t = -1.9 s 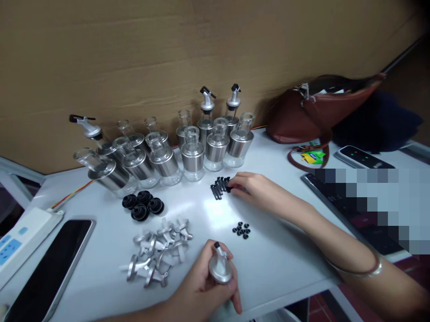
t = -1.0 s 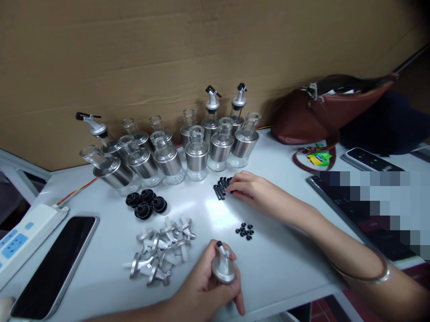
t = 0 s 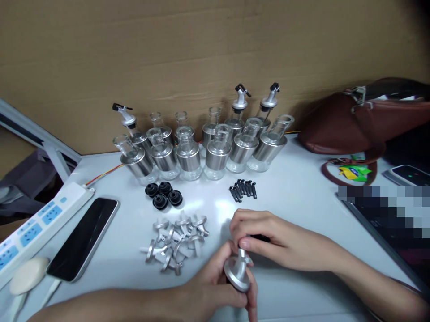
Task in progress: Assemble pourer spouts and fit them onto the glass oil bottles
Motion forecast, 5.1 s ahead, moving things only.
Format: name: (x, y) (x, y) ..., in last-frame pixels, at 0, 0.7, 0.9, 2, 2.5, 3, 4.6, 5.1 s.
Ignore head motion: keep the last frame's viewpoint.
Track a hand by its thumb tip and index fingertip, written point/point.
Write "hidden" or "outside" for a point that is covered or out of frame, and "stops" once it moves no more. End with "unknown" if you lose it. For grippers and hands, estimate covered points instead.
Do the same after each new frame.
silver pourer spout body: (238, 269) (239, 263) (239, 263) (239, 267) (239, 268) (239, 268) (234, 280) (227, 256)
black ribbed stopper: hidden hidden hidden hidden hidden hidden (224, 282) (221, 258)
small black spout cap: hidden hidden hidden (250, 221) (252, 228) (254, 229) hidden hidden
left hand: (258, 302)/(247, 267) (262, 279)/(250, 268) (262, 280)/(250, 269) (265, 286)/(250, 272) (265, 289)/(250, 274) (265, 287)/(250, 272) (251, 319)/(239, 297) (212, 261)/(230, 228)
right hand: (238, 241)/(247, 261) (233, 238)/(254, 265) (235, 234)/(258, 261) (250, 219)/(246, 226) (254, 227)/(251, 234) (257, 228)/(252, 235) (233, 275)/(244, 283) (233, 254)/(230, 256)

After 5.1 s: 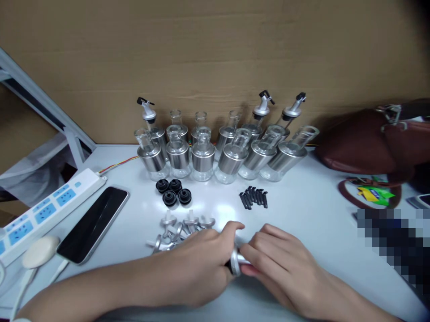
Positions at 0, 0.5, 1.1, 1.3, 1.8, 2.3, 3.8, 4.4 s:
silver pourer spout body: (237, 261) (237, 256) (238, 250) (238, 250) (275, 230) (257, 216) (235, 229) (230, 255)
black ribbed stopper: (229, 263) (230, 256) (230, 249) (230, 249) (193, 189) (183, 180) (191, 190) hidden
left hand: (220, 264)/(240, 234) (214, 259)/(218, 254) (207, 250)/(215, 246) (207, 248)/(215, 244) (174, 190)/(180, 190) (168, 183)/(182, 179) (193, 201)/(194, 190) (202, 242)/(212, 200)
right hand: (246, 260)/(242, 263) (253, 254)/(240, 253) (249, 247)/(250, 266) (246, 247)/(261, 276) (278, 222)/(285, 258) (262, 215)/(261, 239) (242, 238)/(234, 240) (246, 239)/(231, 228)

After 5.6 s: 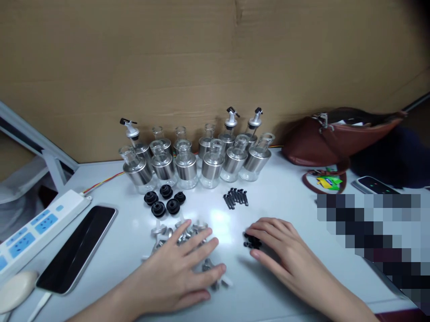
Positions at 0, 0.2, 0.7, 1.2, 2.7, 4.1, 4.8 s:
silver pourer spout body: (220, 278) (219, 297) hidden hidden (201, 265) (203, 258) (203, 258)
glass oil bottle with steel sleeve: (227, 142) (227, 142) (227, 142) (227, 142) (227, 142) (227, 142) (254, 94)
silver pourer spout body: (231, 120) (231, 120) (231, 120) (231, 120) (231, 120) (229, 120) (318, 15)
black ribbed stopper: (230, 127) (230, 127) (230, 127) (230, 127) (230, 127) hidden (294, 44)
black spout lever: (234, 112) (234, 112) (234, 112) (234, 112) (234, 112) (231, 111) outside
small black spout cap: (229, 109) (229, 109) (229, 109) (229, 109) (229, 109) (227, 110) outside
left hand: (209, 290)/(222, 267) (215, 301)/(219, 276) (213, 291)/(211, 278) (206, 275)/(206, 275) (201, 275)/(208, 240) (255, 320)/(268, 297) outside/(249, 252)
right hand: (249, 249)/(243, 236) (247, 242)/(243, 233) (250, 241)/(243, 232) (253, 239)/(243, 228) (254, 228)/(247, 237) (227, 124)/(232, 103) (284, 45)/outside

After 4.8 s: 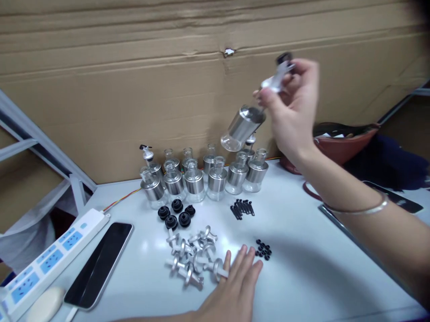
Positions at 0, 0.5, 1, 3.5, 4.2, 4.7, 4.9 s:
glass oil bottle with steel sleeve: (243, 127) (249, 231) (250, 257) (259, 263) (233, 160) stops
silver pourer spout body: (274, 82) (263, 193) (243, 220) (276, 195) (255, 158) (244, 181) (229, 236)
black ribbed stopper: (264, 97) (262, 201) hidden hidden hidden hidden hidden
black spout lever: (287, 61) (274, 176) (240, 200) (278, 173) (259, 149) (244, 173) (223, 227)
small black spout cap: (281, 59) (269, 174) (239, 202) (287, 174) (261, 152) (248, 177) (229, 224)
left hand: outside/(261, 261) (261, 297)/(237, 234) unknown
right hand: (259, 95)/(274, 72) (268, 198)/(262, 174) (232, 239)/(231, 223) (259, 211)/(261, 204) (241, 164)/(246, 157) (239, 189)/(235, 180) (232, 244)/(222, 229)

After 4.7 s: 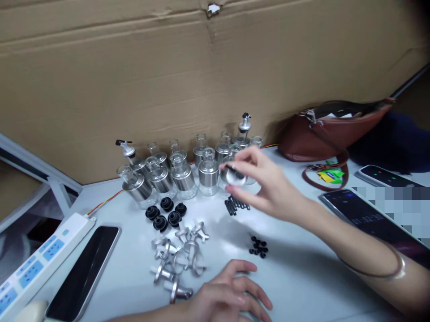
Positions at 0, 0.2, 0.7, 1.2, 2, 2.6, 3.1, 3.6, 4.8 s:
silver pourer spout body: (235, 176) (219, 238) (226, 260) (227, 253) (232, 266) (237, 275) (234, 268) (233, 264) (229, 261)
black ribbed stopper: hidden hidden hidden (226, 263) (233, 276) hidden hidden hidden hidden
black spout lever: (232, 169) (211, 230) (218, 247) (223, 236) (229, 229) (233, 224) (247, 204) stops
small black spout cap: (238, 174) (217, 227) (220, 239) (223, 241) (227, 244) (233, 250) (230, 244) (230, 242) hidden
left hand: (245, 309)/(257, 273) (227, 263)/(252, 285) (231, 264)/(245, 294) (217, 242)/(243, 279) (250, 279)/(241, 272) (253, 302)/(243, 280) (251, 284)/(240, 266) (247, 282)/(233, 267) (239, 276)/(236, 267)
right hand: (227, 188)/(223, 176) (221, 250)/(210, 233) (234, 267)/(216, 247) (226, 240)/(219, 242) (227, 257)/(219, 238) (239, 211)/(244, 229) (257, 207)/(255, 215) (255, 202)/(253, 208) (228, 248)/(238, 262)

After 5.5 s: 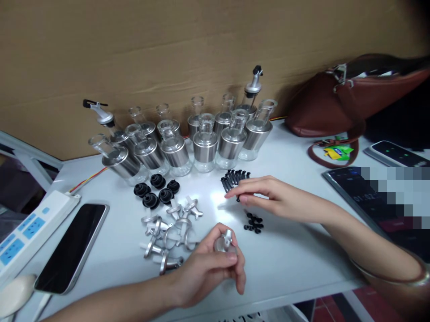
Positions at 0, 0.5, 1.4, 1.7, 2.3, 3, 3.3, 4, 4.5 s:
silver pourer spout body: (226, 244) (226, 244) (224, 244) (228, 264) (216, 246) (221, 231) (241, 183) (234, 191) (228, 195)
black ribbed stopper: hidden hidden hidden (220, 267) (208, 248) (213, 231) (173, 194) (169, 179) (168, 178)
small black spout cap: (239, 199) (247, 203) hidden hidden hidden hidden hidden hidden hidden
left hand: (238, 256)/(230, 244) (238, 257)/(231, 247) (246, 269)/(233, 243) (261, 307)/(252, 262) (201, 250)/(201, 252) (195, 237)/(200, 238) (152, 198)/(161, 194) (157, 176)/(168, 177) (158, 174)/(166, 175)
right hand: (239, 199)/(228, 201) (252, 203)/(245, 208) (231, 244)/(225, 237) (228, 268)/(232, 271) (233, 243)/(220, 237) (220, 226)/(243, 253) (242, 174)/(256, 204) (236, 181)/(245, 208) (231, 192)/(234, 211)

